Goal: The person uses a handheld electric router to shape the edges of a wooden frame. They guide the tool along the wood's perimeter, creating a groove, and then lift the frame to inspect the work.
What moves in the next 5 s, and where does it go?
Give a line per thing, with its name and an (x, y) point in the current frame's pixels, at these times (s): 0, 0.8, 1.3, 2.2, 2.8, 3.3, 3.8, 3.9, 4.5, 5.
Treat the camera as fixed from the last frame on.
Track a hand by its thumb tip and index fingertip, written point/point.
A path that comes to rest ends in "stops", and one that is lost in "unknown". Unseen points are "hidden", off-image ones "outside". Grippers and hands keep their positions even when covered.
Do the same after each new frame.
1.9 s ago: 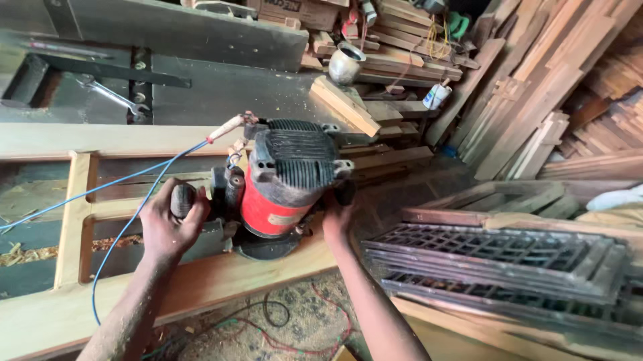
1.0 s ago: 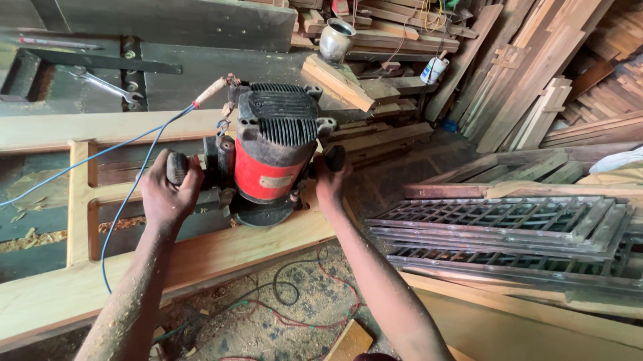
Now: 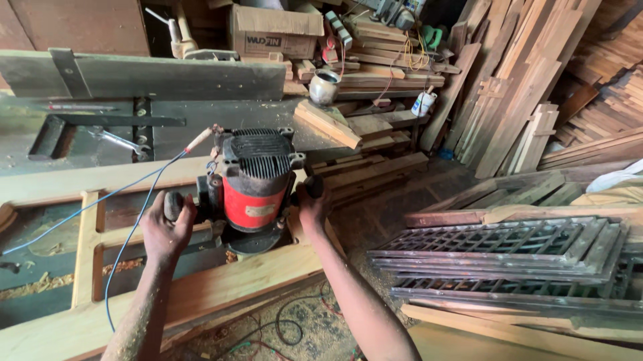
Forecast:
red and black electric router: (255, 191) (249, 183) (248, 178) (247, 168) (247, 162) (248, 160) (248, 158) stops
left hand: (191, 197)/(179, 209) (190, 189)/(182, 206) (188, 186)/(182, 197) (186, 177)/(179, 191) (186, 174)/(180, 186) (188, 171)/(179, 183) (189, 170)/(181, 181) (189, 169)/(180, 179) (191, 167)/(181, 174) (194, 164)/(182, 171)
right hand: (300, 184)/(306, 186) (298, 180)/(302, 182) (297, 177)/(299, 181) (293, 167)/(296, 169) (292, 161)/(295, 163) stops

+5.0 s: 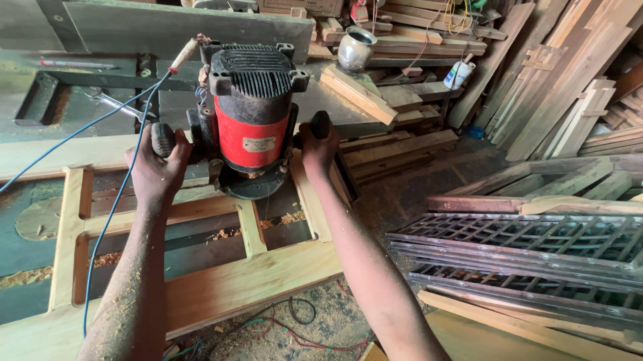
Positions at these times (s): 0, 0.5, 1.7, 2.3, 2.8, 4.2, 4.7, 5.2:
red and black electric router: (252, 121) (254, 119) (256, 112) (253, 111) (252, 109) (233, 93) (238, 90) (248, 90)
left hand: (184, 133)/(170, 140) (184, 131)/(172, 141) (184, 125)/(174, 133) (182, 122)/(173, 131) (184, 114)/(161, 120) (159, 82)/(151, 66) (163, 85)/(153, 56) (171, 87)/(165, 82)
right hand: (304, 125)/(308, 128) (304, 123)/(308, 128) (306, 117)/(310, 121) (304, 116)/(308, 120) (303, 115)/(308, 122) (284, 157)/(307, 137) (288, 152)/(316, 134) (295, 151)/(325, 135)

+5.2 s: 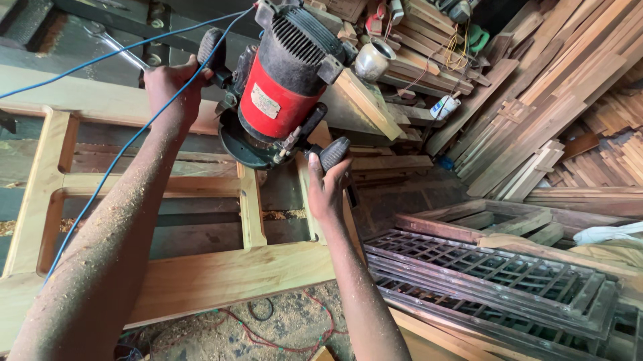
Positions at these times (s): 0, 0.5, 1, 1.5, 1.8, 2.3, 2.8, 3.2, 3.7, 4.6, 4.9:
red and black electric router: (281, 90) (283, 92) (285, 92) (286, 93) (289, 93) (294, 94) (296, 93) (296, 95) (296, 92) (307, 105) (301, 106)
left hand: (206, 69)/(202, 63) (211, 76)/(203, 62) (209, 72)/(206, 71) (196, 90)/(202, 65) (198, 90)/(206, 64) (202, 94)/(213, 65) (202, 104)/(213, 67) (201, 105)/(216, 66) (204, 106)/(213, 62) (227, 102)/(218, 101) (225, 117)/(216, 98)
right hand: (314, 158)/(343, 148) (317, 157)/(345, 146) (318, 155)/(346, 146) (318, 156)/(352, 147) (320, 157)/(353, 153) (325, 157)/(355, 151) (325, 154)/(353, 151) (326, 154)/(352, 153) (325, 151)/(353, 151) (341, 144)/(369, 147) (338, 134)/(354, 125)

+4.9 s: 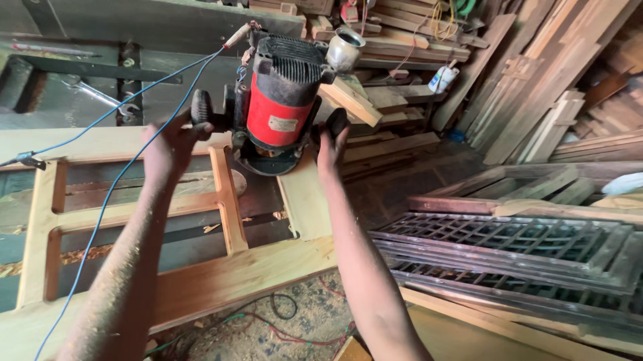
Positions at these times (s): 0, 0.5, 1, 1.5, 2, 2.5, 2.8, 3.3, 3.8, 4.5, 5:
red and black electric router: (281, 104) (285, 103) (285, 103) (288, 107) (287, 108) (285, 106) (280, 102) (279, 102) (283, 107) (286, 114) (287, 118)
left hand: (209, 128)/(197, 112) (211, 131)/(205, 116) (213, 130)/(201, 112) (212, 134)/(203, 118) (211, 135)/(201, 120) (213, 134)/(201, 112) (211, 138)/(200, 111) (214, 137)/(202, 110) (215, 130)/(209, 122) (216, 131)/(208, 132) (215, 133)/(207, 144)

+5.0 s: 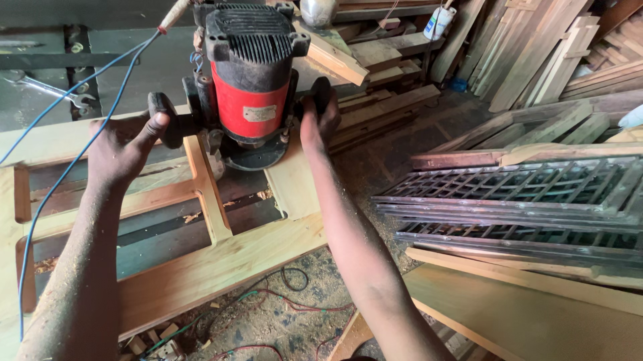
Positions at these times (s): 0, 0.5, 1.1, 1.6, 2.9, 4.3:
red and black electric router: (251, 89) (252, 94) (245, 91) (251, 92) (271, 108) (258, 88)
left hand: (166, 117)/(163, 129) (169, 126)/(164, 141) (158, 110)/(158, 110) (156, 97)/(158, 113) (164, 132)/(164, 119) (159, 104)/(164, 119)
right hand: (310, 98)/(317, 89) (310, 99)/(315, 94) (301, 96)/(311, 92) (306, 106)/(312, 113) (326, 124)/(331, 119) (318, 108)/(324, 104)

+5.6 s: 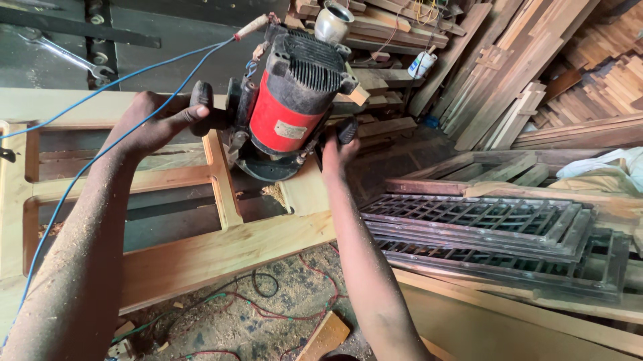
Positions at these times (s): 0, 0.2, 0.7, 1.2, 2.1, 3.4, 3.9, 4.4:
red and black electric router: (289, 108) (288, 108) (293, 118) (302, 131) (301, 136) (302, 139) (298, 122) (298, 111)
left hand: (208, 110)/(198, 112) (206, 113)/(197, 113) (203, 127)/(198, 113) (207, 141)/(207, 127) (204, 148)/(205, 128) (204, 162)/(214, 135) (201, 140)/(200, 130) (209, 127)/(205, 111)
right hand: (333, 130)/(342, 130) (330, 130)/(337, 129) (335, 138)/(348, 138) (342, 147)/(355, 148) (342, 149)/(355, 150) (344, 151)/(358, 148) (339, 137)/(353, 137) (341, 127)/(352, 126)

